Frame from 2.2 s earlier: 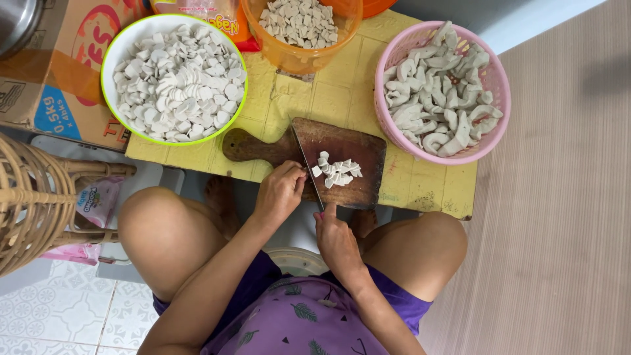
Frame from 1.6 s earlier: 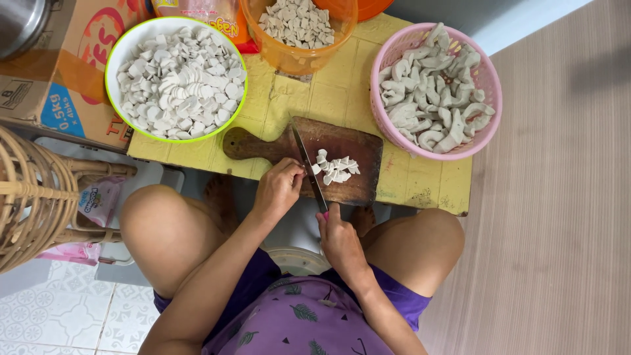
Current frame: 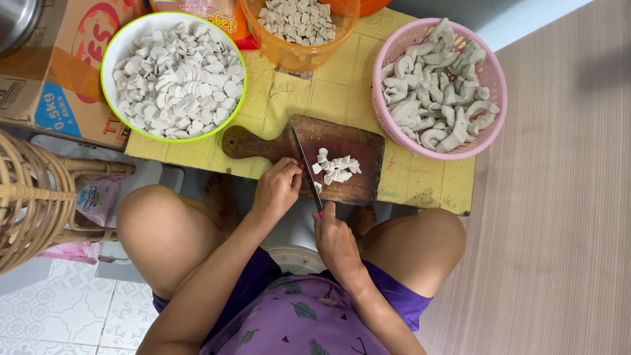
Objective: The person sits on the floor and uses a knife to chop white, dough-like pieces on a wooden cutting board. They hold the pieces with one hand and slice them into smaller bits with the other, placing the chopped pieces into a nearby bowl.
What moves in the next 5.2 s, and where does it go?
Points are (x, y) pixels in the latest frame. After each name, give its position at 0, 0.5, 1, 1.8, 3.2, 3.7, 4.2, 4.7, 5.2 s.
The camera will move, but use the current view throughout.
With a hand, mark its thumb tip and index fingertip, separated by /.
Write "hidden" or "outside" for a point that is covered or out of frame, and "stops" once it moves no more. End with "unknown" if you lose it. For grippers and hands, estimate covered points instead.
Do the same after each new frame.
knife with pink handle: (311, 179) (309, 175) (309, 177) (312, 171) (334, 180) (375, 177) (378, 178) (384, 188) (381, 181)
left hand: (299, 174)/(300, 175) (300, 174)/(301, 175) (299, 175)/(300, 175) (299, 173)/(301, 175) (319, 188)/(309, 167) (328, 176)/(328, 154) (335, 177)/(333, 147) (406, 129)/(407, 112) (466, 123)/(455, 115)
right hand: (315, 217)/(321, 222) (309, 210)/(317, 214) (314, 216)/(320, 218) (312, 206)/(318, 208) (337, 207)/(341, 206) (372, 209)/(378, 207) (377, 211)/(381, 211) (379, 216)/(386, 223) (378, 214)/(382, 220)

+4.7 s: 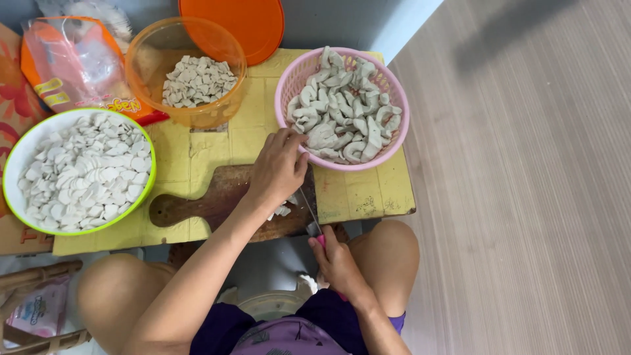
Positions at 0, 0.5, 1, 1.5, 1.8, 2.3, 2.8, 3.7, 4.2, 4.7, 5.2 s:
knife with pink handle: (311, 212) (307, 207) (309, 208) (304, 207) (299, 217) (263, 228) (266, 218) (261, 217) (254, 203) (247, 196) (257, 210)
long white dough piece: hidden hidden hidden (339, 106) (255, 174) (242, 208) (243, 209) (248, 208) stops
left hand: (307, 153)/(305, 138) (378, 131)/(367, 126) (384, 137)/(376, 116) (350, 117)/(352, 105) (250, 191)/(257, 170) (232, 223)/(238, 202) (239, 223)/(240, 205) (240, 212)/(247, 206) (245, 212)/(251, 204) stops
right hand: (312, 241)/(320, 246) (310, 240)/(317, 244) (312, 239)/(321, 245) (306, 241)/(316, 247) (300, 242)/(308, 251) (267, 249)/(274, 260) (271, 248)/(279, 248) (270, 249)/(280, 255) (260, 236)/(270, 236) (250, 226)/(263, 228) (263, 240)/(274, 244)

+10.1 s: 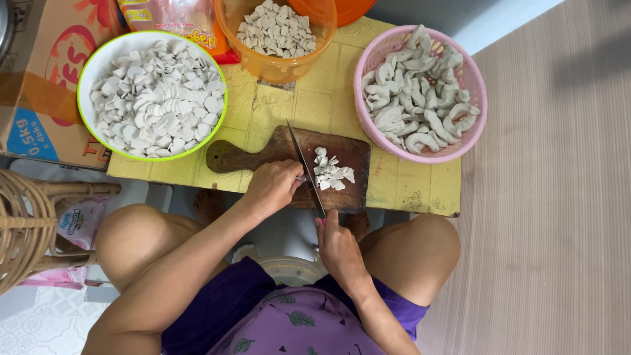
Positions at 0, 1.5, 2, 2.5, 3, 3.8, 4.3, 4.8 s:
left hand: (298, 184)/(298, 179) (298, 184)/(296, 180) (297, 184)/(296, 180) (298, 184)/(296, 180) (298, 184)/(296, 179) (290, 192)/(297, 183) (288, 194)/(297, 183) (279, 198)/(296, 183)
right hand: (316, 222)/(323, 228) (320, 220)/(326, 223) (324, 232)/(329, 238) (319, 227)/(325, 234) stops

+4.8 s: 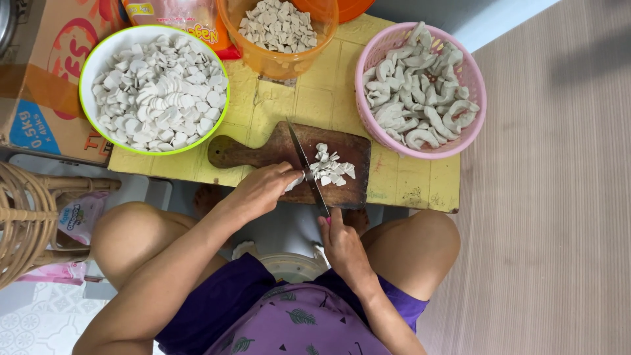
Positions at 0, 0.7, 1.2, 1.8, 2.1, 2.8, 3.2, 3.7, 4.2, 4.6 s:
right hand: (321, 221)/(326, 220) (312, 224)/(319, 232) (323, 217)/(325, 223) (317, 223)/(323, 229) (316, 222)/(321, 229) (321, 222)/(327, 223) (320, 222)/(325, 228) stops

